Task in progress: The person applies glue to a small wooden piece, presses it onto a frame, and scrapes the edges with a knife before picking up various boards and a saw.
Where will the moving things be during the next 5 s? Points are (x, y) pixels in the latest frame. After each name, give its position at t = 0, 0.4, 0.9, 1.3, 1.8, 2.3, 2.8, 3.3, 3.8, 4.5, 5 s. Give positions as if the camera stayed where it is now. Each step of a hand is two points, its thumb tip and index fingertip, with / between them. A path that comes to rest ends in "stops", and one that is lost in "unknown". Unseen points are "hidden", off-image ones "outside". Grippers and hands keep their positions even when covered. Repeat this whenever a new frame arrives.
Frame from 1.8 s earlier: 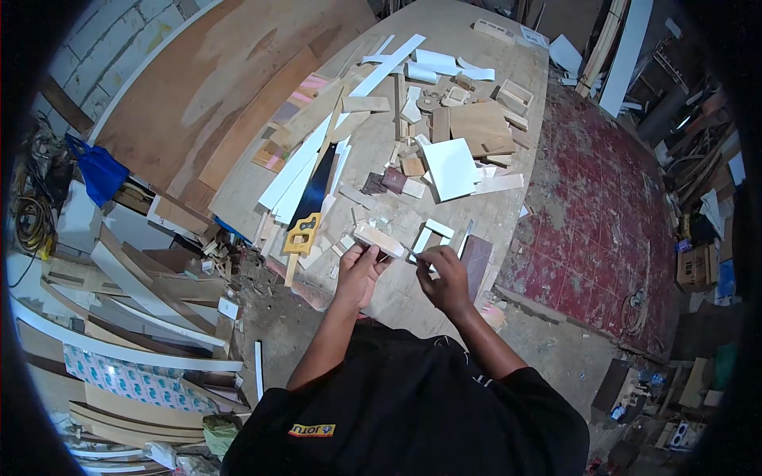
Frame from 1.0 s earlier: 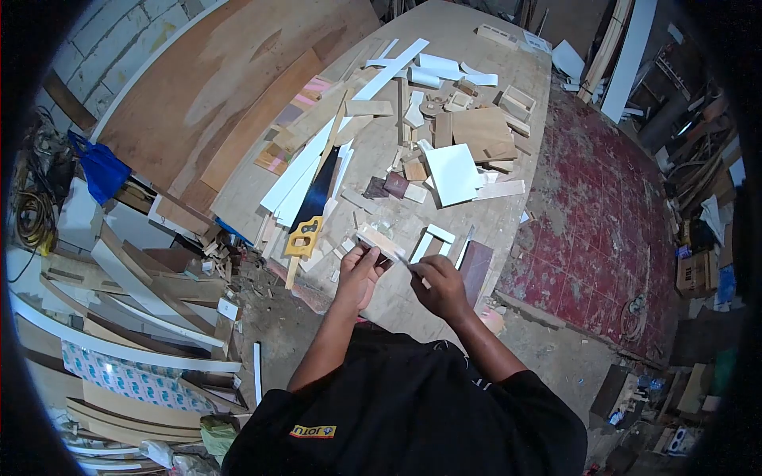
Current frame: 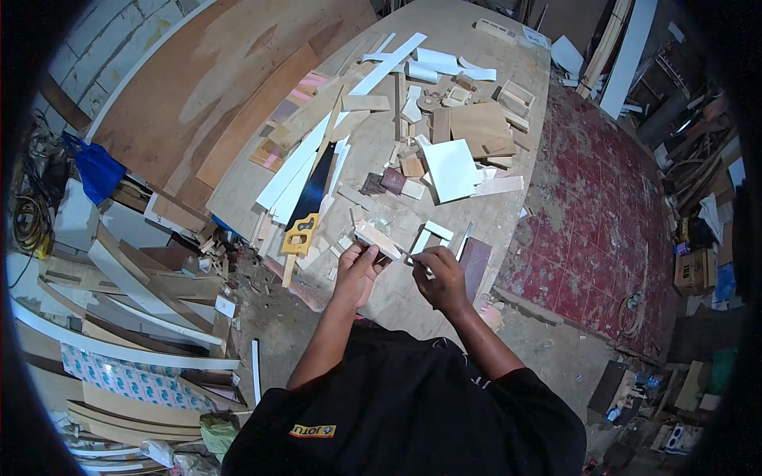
small wooden piece with white face: (379, 240) (380, 242) (368, 237) (379, 240) (384, 243) (382, 246) (403, 267) stops
thin metal blade: (411, 256) (412, 251) (413, 265) (427, 266) (415, 255) (411, 263) (420, 250) (424, 248) (418, 251) (419, 249) (428, 242)
left hand: (374, 247)/(380, 235) (374, 247)/(379, 237) (356, 240)/(364, 230) (373, 247)/(378, 235) (382, 252)/(384, 238) (375, 251)/(381, 239) (388, 264)/(405, 264) stops
right hand: (419, 266)/(419, 258) (421, 263)/(423, 255) (425, 271)/(426, 264) (425, 269)/(428, 263) (417, 266)/(423, 263) (420, 268)/(423, 265) (436, 258)/(438, 252) (435, 260)/(436, 256) (436, 261)/(438, 257) (436, 261)/(440, 257) (440, 255)/(442, 250)

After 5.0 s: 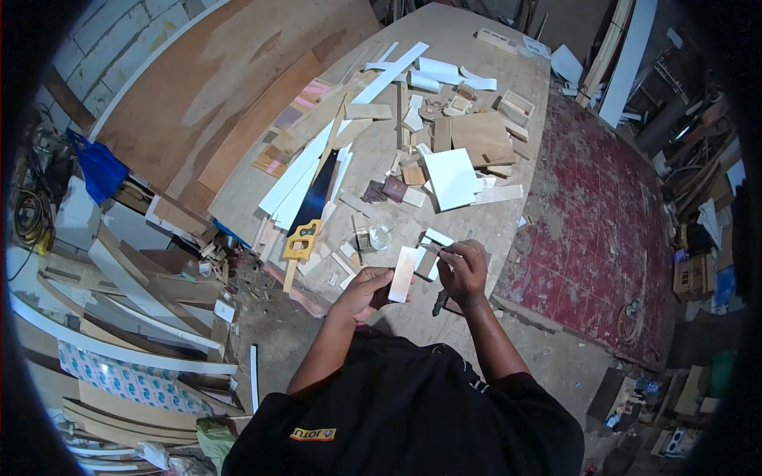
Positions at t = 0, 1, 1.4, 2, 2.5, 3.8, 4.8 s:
small wooden piece with white face: (402, 275) (402, 290) (401, 289) (400, 266) (395, 260) (396, 270) (399, 270)
thin metal blade: (430, 248) (433, 255) (432, 257) (445, 249) (406, 271) (429, 244) (418, 253)
left hand: (388, 270)/(405, 272) (385, 279)/(405, 288) (385, 278)/(404, 288) (394, 271)/(401, 261) (401, 273)/(397, 257) (384, 272)/(399, 264) (387, 270)/(401, 263)
right hand: (441, 260)/(444, 255) (442, 258)/(445, 255) (442, 260)/(445, 257) (445, 253)/(449, 248) (411, 272)/(415, 265) (441, 256)/(444, 250) (430, 267)/(429, 256)

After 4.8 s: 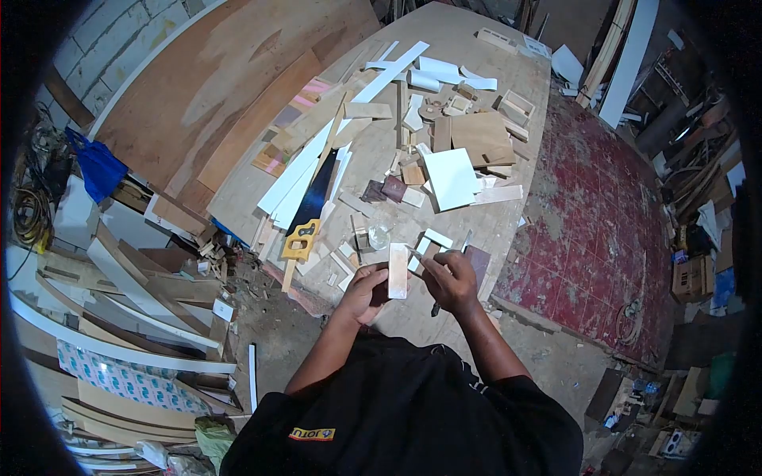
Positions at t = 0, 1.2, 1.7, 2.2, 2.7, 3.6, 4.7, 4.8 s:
thin metal blade: (417, 255) (416, 257) (413, 258) (414, 258) (411, 257) (400, 266) (419, 260) (425, 257)
left hand: (385, 271)/(401, 265) (374, 271)/(395, 275) (378, 273)/(398, 276) (382, 273)/(401, 274) (379, 271)/(399, 271) (376, 271)/(394, 270) (382, 279)/(402, 280) (378, 275)/(396, 275)
right hand: (430, 269)/(429, 258) (438, 265)/(435, 258) (433, 269)/(430, 261) (434, 267)/(430, 259) (433, 269)/(427, 261) (422, 275)/(417, 269) (422, 264)/(421, 255) (429, 261)/(428, 252)

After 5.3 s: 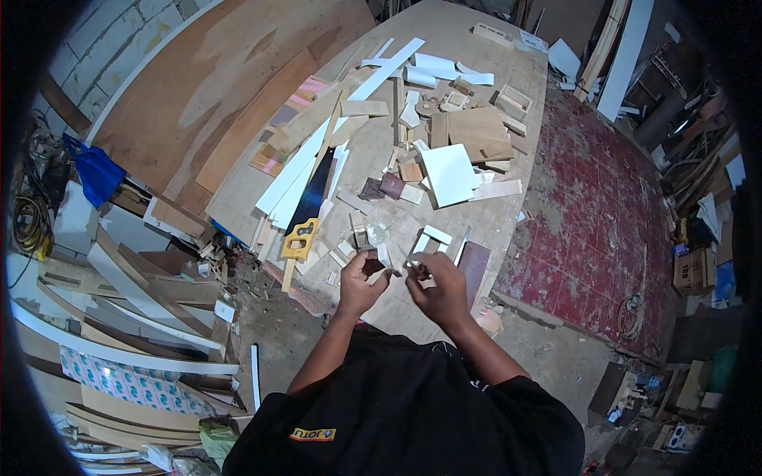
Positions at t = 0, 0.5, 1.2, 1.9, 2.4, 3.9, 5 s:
small wooden piece with white face: (388, 258) (379, 253) (305, 295) (342, 290) (391, 276) (424, 264) (424, 264)
thin metal blade: (411, 264) (395, 269) (369, 293) (379, 283) (430, 283) hidden hidden
left hand: (388, 272)/(382, 254) (383, 269)/(375, 253) (300, 303)/(300, 293) (336, 297)/(342, 288) (388, 288)/(392, 271) (408, 263)/(413, 252) (409, 263)/(414, 253)
right hand: (413, 272)/(415, 258) (402, 280)/(401, 268) (370, 292)/(373, 298) (376, 291)/(378, 280) (429, 289)/(431, 282) (437, 277)/(441, 266) (436, 277)/(440, 266)

